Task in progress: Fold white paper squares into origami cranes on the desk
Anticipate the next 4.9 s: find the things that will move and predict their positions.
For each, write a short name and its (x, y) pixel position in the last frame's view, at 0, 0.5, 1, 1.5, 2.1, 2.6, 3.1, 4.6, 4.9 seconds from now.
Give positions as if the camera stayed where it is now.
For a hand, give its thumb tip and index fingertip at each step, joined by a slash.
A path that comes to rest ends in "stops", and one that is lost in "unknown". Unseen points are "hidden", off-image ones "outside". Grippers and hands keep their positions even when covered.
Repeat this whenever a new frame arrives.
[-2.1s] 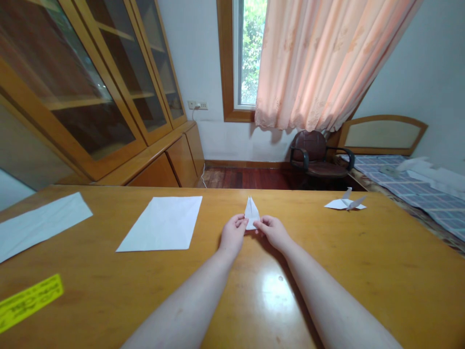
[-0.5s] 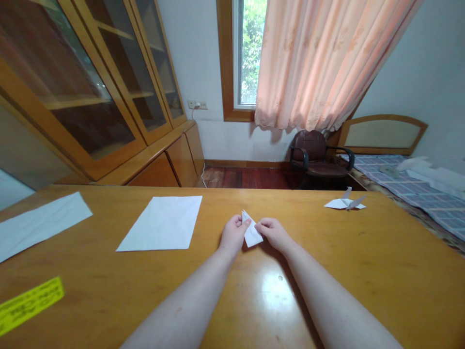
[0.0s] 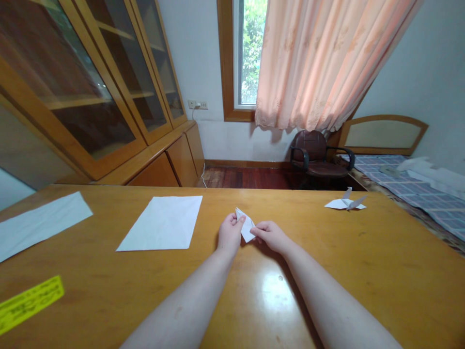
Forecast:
partly folded white paper crane: (246, 227) (248, 226) (254, 214) (258, 208) (256, 209) (256, 209) (248, 216) (253, 217) (253, 217)
left hand: (246, 215)/(243, 218) (247, 216)/(243, 218) (254, 221)/(253, 220) (254, 220)/(255, 223) (253, 221)/(254, 226) (255, 222)/(254, 224) (255, 224)/(252, 217) (253, 221)/(246, 213) (252, 220)/(246, 211)
right hand: (249, 230)/(256, 242) (249, 241)/(252, 244) (251, 226)/(251, 232) (259, 217)/(257, 230) (258, 217)/(257, 230) (257, 217)/(258, 229) (255, 222)/(255, 218) (257, 218)/(261, 228) (257, 219)/(261, 228)

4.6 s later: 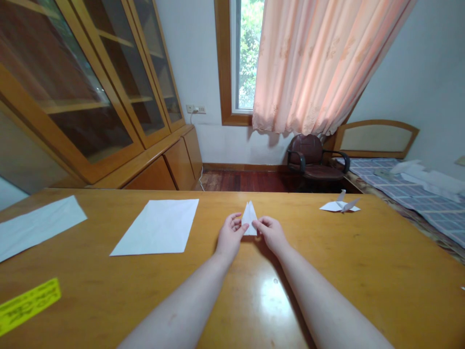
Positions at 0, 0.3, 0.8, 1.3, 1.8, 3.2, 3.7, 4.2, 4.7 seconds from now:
partly folded white paper crane: (249, 220) (249, 220) (253, 224) (253, 231) (253, 235) (251, 218) (249, 216) stops
left hand: (249, 224)/(242, 216) (248, 223)/(242, 214) (250, 226)/(248, 217) (250, 232)/(251, 216) (251, 228)/(254, 218) (249, 224)/(249, 228) (248, 224)/(243, 215) (248, 224)/(243, 219) (247, 223)/(242, 222)
right hand: (253, 221)/(258, 231) (252, 221)/(257, 231) (253, 221)/(255, 228) (251, 227)/(250, 229) (251, 224)/(250, 228) (250, 226)/(250, 226) (253, 222)/(252, 210) (254, 221)/(253, 217) (251, 226)/(249, 221)

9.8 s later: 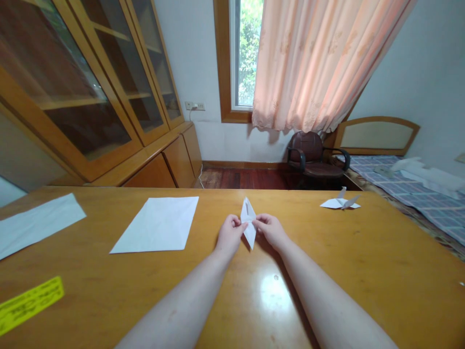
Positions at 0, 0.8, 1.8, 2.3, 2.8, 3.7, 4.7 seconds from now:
left hand: (247, 224)/(239, 224) (247, 224)/(238, 225) (247, 222)/(248, 221) (248, 221)/(245, 216) (247, 221)/(240, 207) (247, 224)/(247, 217) (248, 222)/(243, 218)
right hand: (252, 222)/(253, 224) (251, 224)/(251, 228) (251, 222)/(249, 223) (251, 223)/(250, 217) (252, 221)/(251, 209) (252, 222)/(250, 214) (252, 221)/(255, 220)

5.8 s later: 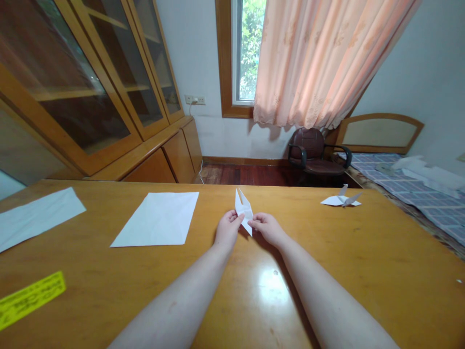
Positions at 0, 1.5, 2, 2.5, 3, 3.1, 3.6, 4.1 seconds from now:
partly folded white paper crane: (244, 213) (243, 215) (244, 216) (248, 220) (250, 221) (250, 221) (252, 221) (254, 225)
left hand: (245, 214)/(243, 212) (244, 214)/(245, 215) (244, 214)/(246, 215) (251, 218)/(252, 220) (244, 213)/(249, 217) (243, 212)/(247, 217) (244, 212)/(246, 214) (247, 217)/(245, 210)
right hand: (248, 223)/(251, 226) (246, 225)/(253, 236) (246, 226)/(252, 231) (251, 218)/(256, 225) (253, 216)/(254, 223) (253, 215)/(254, 223) (253, 216)/(252, 222) (251, 221)/(249, 223)

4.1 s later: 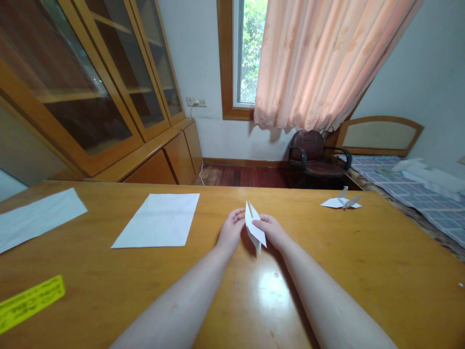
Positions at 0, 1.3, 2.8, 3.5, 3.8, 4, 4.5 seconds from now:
partly folded white paper crane: (254, 227) (258, 235) (255, 238) stops
left hand: (248, 219)/(246, 211) (250, 220)/(248, 217) (246, 216)/(244, 213) (251, 219)/(250, 224) stops

